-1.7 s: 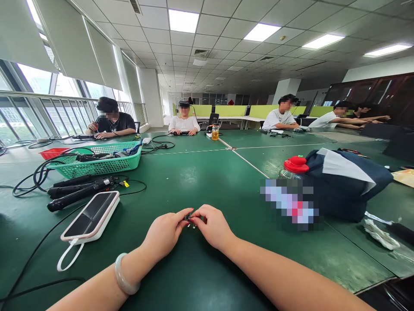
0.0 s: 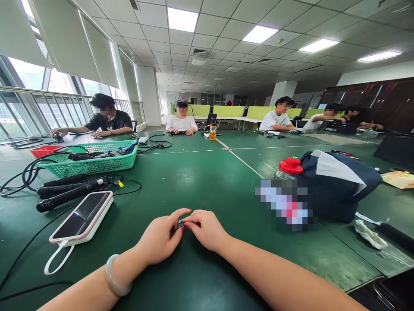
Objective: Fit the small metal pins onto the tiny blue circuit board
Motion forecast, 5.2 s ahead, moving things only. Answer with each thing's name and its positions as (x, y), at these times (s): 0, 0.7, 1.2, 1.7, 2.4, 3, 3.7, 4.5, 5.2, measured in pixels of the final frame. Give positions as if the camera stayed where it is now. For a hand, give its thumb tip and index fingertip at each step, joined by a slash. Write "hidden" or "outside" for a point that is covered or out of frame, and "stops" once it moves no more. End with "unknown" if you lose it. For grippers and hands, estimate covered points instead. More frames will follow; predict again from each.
tiny blue circuit board: (180, 223) (174, 216) (173, 216) (172, 218) (175, 214) (183, 223) (181, 221) (179, 222) (176, 218)
left hand: (180, 228)/(189, 212) (175, 218)/(182, 209) (174, 217)/(179, 217) (176, 218)/(180, 218) (174, 217)/(182, 211) (184, 228)/(186, 222) (185, 228)/(182, 220) (186, 228)/(183, 221) (180, 222)/(178, 216)
right hand: (186, 222)/(179, 222) (208, 204)/(206, 203) (203, 213)/(200, 206) (206, 202)/(204, 193) (189, 230)/(186, 227) (190, 226)/(191, 228) (191, 219)/(191, 223) (186, 223)/(184, 223) (181, 235)/(181, 236)

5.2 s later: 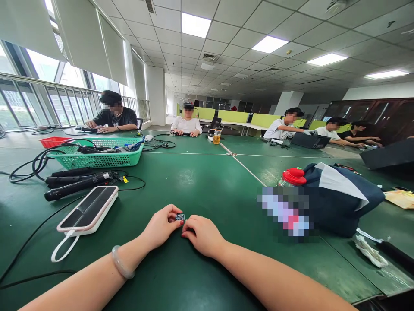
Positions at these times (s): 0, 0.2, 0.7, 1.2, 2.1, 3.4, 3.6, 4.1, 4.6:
left hand: (184, 221)/(182, 215) (184, 222)/(182, 216) (185, 220)/(182, 216) (186, 223)/(183, 219) (190, 227)/(185, 224) (184, 220)/(181, 216) stops
right hand: (184, 235)/(184, 236) (183, 232)/(184, 233) (186, 227)/(187, 228) (187, 221)/(189, 223) (185, 220)/(187, 223) (191, 226)/(189, 220) (191, 224)/(191, 225) (193, 222)/(190, 223) (188, 229)/(187, 229)

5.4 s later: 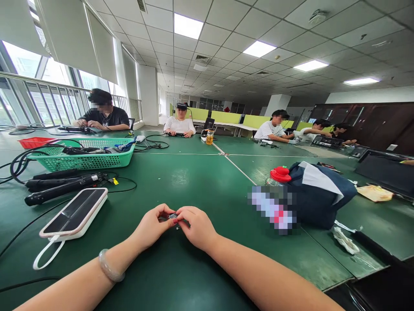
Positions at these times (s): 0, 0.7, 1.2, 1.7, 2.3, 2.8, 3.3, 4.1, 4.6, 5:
right hand: (180, 220)/(177, 223) (181, 219)/(177, 223) (180, 220)/(176, 222) (181, 218)/(175, 213) (182, 225)/(180, 225) (182, 226)/(182, 228) (185, 219)/(184, 222) (182, 218)/(179, 222) stops

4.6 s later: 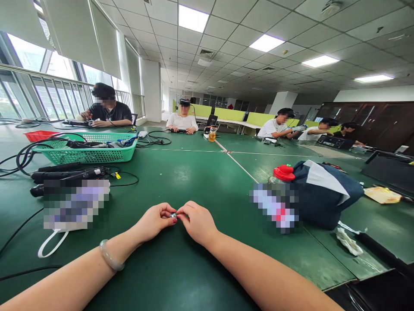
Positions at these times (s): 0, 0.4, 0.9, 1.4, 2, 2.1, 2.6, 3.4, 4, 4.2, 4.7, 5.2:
tiny blue circuit board: (173, 215) (173, 214) (168, 212) hidden hidden hidden (163, 203) (176, 216) (169, 207) (166, 203) (167, 206) (170, 208)
left hand: (178, 220)/(175, 216) (177, 216)/(177, 212) (169, 213)/(174, 207) (126, 200)/(133, 198) (129, 198)/(133, 195) (129, 197)/(134, 193) (164, 203)/(170, 197) (180, 212)/(185, 207) (169, 204)/(173, 195) (165, 202)/(169, 193) (167, 204)/(172, 196) (174, 208)/(177, 205)
right hand: (180, 215)/(177, 215) (177, 218)/(178, 215) (173, 220)/(180, 222) (182, 212)/(187, 220) (183, 213)/(187, 220) (183, 213)/(187, 220) (177, 222)/(178, 215) (177, 221)/(183, 223) (176, 222)/(173, 220) (175, 221)/(169, 216) (176, 219)/(172, 221) (178, 221)/(172, 225)

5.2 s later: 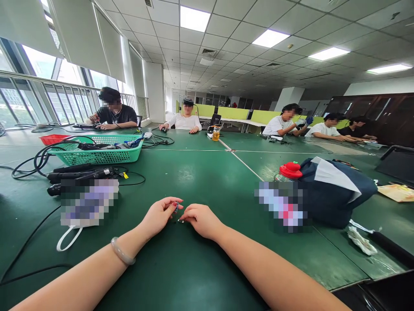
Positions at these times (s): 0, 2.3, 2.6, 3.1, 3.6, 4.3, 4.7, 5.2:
tiny blue circuit board: (176, 206) (175, 216) (175, 216) (175, 216) (175, 216) (180, 213) (182, 212) (183, 211)

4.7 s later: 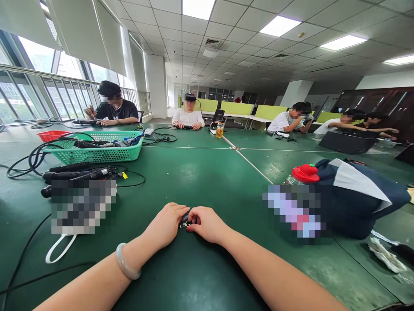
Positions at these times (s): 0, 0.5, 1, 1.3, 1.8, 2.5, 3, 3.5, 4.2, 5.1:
tiny blue circuit board: (184, 218) (185, 216) (186, 215) (184, 210) (184, 207) (188, 208) (187, 209) (177, 201) (182, 210) (183, 210)
left hand: (183, 215)/(192, 213) (185, 219)/(193, 215) (184, 219)/(190, 218) (180, 212)/(189, 212) (185, 210)/(188, 204) (186, 213)/(191, 204) (189, 216)/(192, 206) (181, 206)/(180, 193) (188, 214)/(188, 207) (185, 213)/(188, 207)
right hand: (188, 230)/(190, 225) (191, 222)/(189, 220) (189, 217)/(190, 217) (190, 212)/(192, 215) (188, 213)/(188, 210) (191, 208)/(191, 213) (190, 210)/(190, 212) (181, 234)/(182, 223) (188, 222)/(188, 225) (191, 219)/(193, 223)

